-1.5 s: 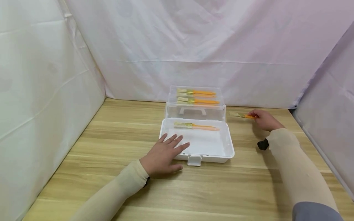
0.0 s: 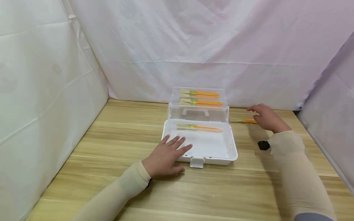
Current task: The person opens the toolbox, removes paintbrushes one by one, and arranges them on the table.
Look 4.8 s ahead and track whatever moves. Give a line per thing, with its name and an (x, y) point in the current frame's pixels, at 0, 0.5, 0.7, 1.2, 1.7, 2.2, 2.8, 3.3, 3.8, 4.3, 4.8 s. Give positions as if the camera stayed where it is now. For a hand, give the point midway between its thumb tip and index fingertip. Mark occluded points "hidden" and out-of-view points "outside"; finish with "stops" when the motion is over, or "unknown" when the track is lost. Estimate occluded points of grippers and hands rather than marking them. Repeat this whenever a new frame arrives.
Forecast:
orange-handled paintbrush: (198, 128) (198, 128) (198, 128) (198, 128) (198, 128) (199, 128) (200, 127) (200, 126) (202, 125) (206, 124) (210, 122)
right hand: (253, 113) (231, 116) (218, 120) (204, 129) (203, 130) (203, 132) (206, 129) (208, 128) (210, 125) (214, 124) (219, 123)

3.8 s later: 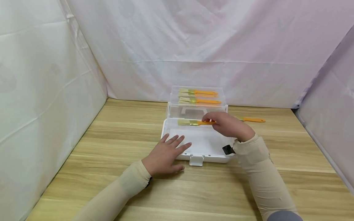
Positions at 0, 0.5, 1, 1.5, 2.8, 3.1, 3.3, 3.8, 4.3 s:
orange-handled paintbrush: (201, 123) (205, 123) (209, 121) (221, 123) (250, 124) (250, 125) stops
right hand: (209, 124) (213, 123) (218, 122) (231, 124) (258, 126) stops

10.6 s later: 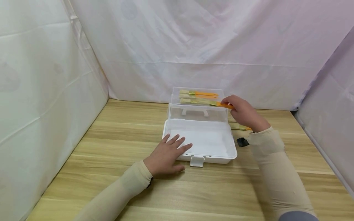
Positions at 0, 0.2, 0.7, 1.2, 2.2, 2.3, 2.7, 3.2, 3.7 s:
orange-handled paintbrush: (220, 105) (228, 106) (246, 113) (252, 127) (251, 135) (251, 135) (251, 136) (251, 136) hidden
right hand: (229, 106) (236, 107) (255, 114) (260, 128) (258, 136) (258, 136) (258, 135) (250, 113) (220, 99)

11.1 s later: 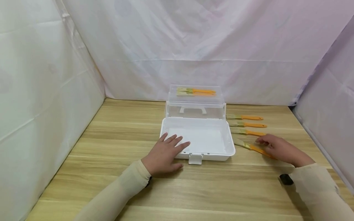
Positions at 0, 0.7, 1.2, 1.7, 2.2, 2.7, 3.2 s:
orange-handled paintbrush: (253, 148) (253, 147) (252, 143) stops
right hand: (262, 146) (260, 150) (259, 145) (258, 142) (258, 142) (260, 137) (258, 120)

